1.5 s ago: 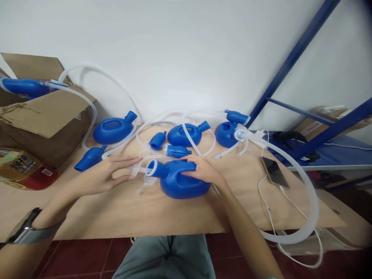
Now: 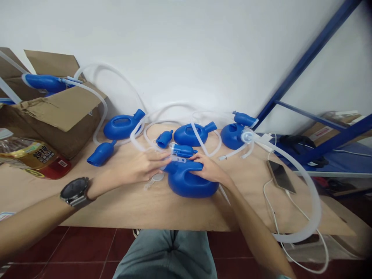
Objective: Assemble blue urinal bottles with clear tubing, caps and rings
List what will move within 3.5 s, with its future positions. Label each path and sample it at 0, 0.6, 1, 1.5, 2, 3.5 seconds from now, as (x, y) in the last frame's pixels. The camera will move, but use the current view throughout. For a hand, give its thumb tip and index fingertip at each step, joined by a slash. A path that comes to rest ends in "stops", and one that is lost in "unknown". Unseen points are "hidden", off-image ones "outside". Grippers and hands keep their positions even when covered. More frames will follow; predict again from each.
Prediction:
clear tube with connector cap: (152, 112) (154, 111) (159, 112) (154, 112) (154, 113) (158, 116)
left hand: (160, 169)/(173, 159) (171, 171)/(167, 153) (171, 173)/(170, 157) (167, 171)/(164, 158) (176, 167)/(167, 152) (180, 160)/(171, 151)
right hand: (187, 169)/(187, 168) (189, 171)/(188, 170) (191, 171)/(190, 171) (190, 169)/(189, 169) (190, 173)/(189, 171) (179, 164)/(179, 158)

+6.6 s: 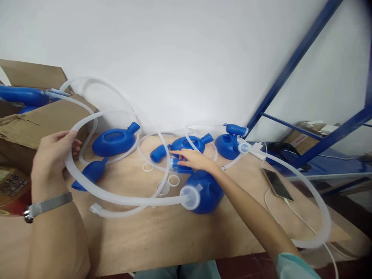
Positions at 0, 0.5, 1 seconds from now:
clear tube with connector cap: (73, 136) (100, 143) (132, 153)
left hand: (75, 133)/(76, 134) (107, 140)/(104, 138) (141, 146)/(145, 137)
right hand: (179, 164)/(171, 153) (160, 185)/(154, 183) (193, 144)/(187, 142)

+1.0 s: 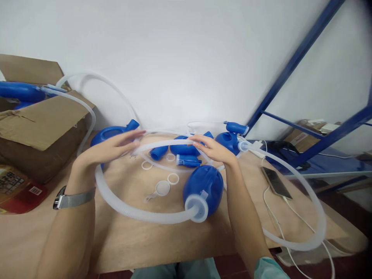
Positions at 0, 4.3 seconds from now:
clear tube with connector cap: (131, 150) (146, 200)
small blue receiver with clear cap: (188, 161) (173, 128)
left hand: (140, 143)/(144, 134) (175, 123)/(159, 118)
right hand: (193, 142)/(187, 140) (216, 125)/(204, 127)

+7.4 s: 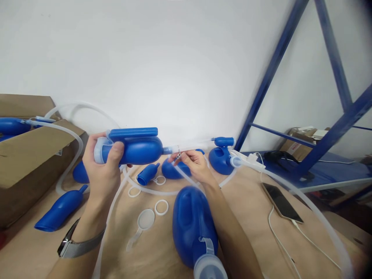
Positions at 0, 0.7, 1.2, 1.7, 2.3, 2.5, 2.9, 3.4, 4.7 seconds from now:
clear tube with connector cap: (109, 217) (110, 217) (101, 257) (100, 261) (98, 253) (97, 253) (100, 252) (103, 248) (81, 247)
small blue receiver with clear cap: hidden hidden (141, 151) (141, 149) (140, 152) (140, 154) (141, 148) (139, 151) (119, 152)
right hand: (183, 151)/(166, 155) (173, 152)/(164, 159) (168, 152)/(165, 159) (168, 150)/(166, 158) (169, 152)/(164, 164) (171, 153)/(165, 164) (172, 150)/(162, 157) (171, 150)/(163, 159) (181, 180)/(176, 161)

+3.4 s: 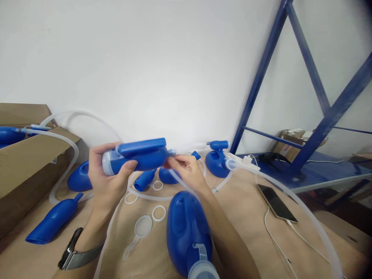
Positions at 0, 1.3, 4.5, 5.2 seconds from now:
large blue urinal bottle: (188, 232) (188, 232) hidden (258, 209)
clear tube with connector cap: (102, 256) (95, 246) hidden outside
small blue receiver with clear cap: (138, 157) (121, 157) hidden (261, 178)
left hand: (134, 158)/(117, 148) (128, 165)/(109, 141) (181, 199)/(188, 192) (154, 190)/(159, 177)
right hand: (169, 156)/(160, 164) (178, 184)/(174, 166) unknown

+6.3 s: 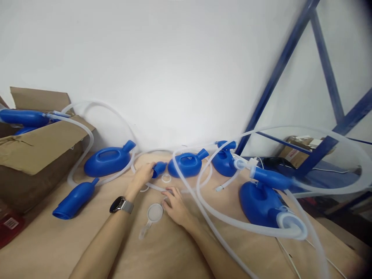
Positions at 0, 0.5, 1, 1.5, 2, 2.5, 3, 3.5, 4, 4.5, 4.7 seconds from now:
small blue open receiver with handle: (159, 169) (168, 193) (178, 189) (176, 190) (171, 195) (171, 198) (163, 215) (164, 220) (166, 214) (178, 197) (181, 198)
white ring: (144, 188) (143, 188) (143, 188) (143, 185) (157, 188) (156, 191) (144, 211) (143, 217) (154, 202) (161, 193) hidden
left hand: (152, 168)/(156, 164) (155, 189)/(159, 185) (144, 190)/(143, 183) (145, 181)/(143, 186) (156, 192)/(150, 198) (160, 195)/(157, 183) (143, 182)/(160, 191) (148, 191)/(168, 195) (152, 205)/(161, 188) (152, 188)/(149, 180) (170, 174)/(168, 168)
right hand: (164, 201)/(160, 192) (170, 200)/(183, 177) (186, 187)/(185, 181) (183, 189)/(181, 183) (178, 196)/(178, 186) (175, 202)/(177, 190) (171, 238)/(157, 235) (170, 249)/(158, 250) (171, 209)/(166, 197) (179, 190)/(175, 185) (176, 191)/(173, 184)

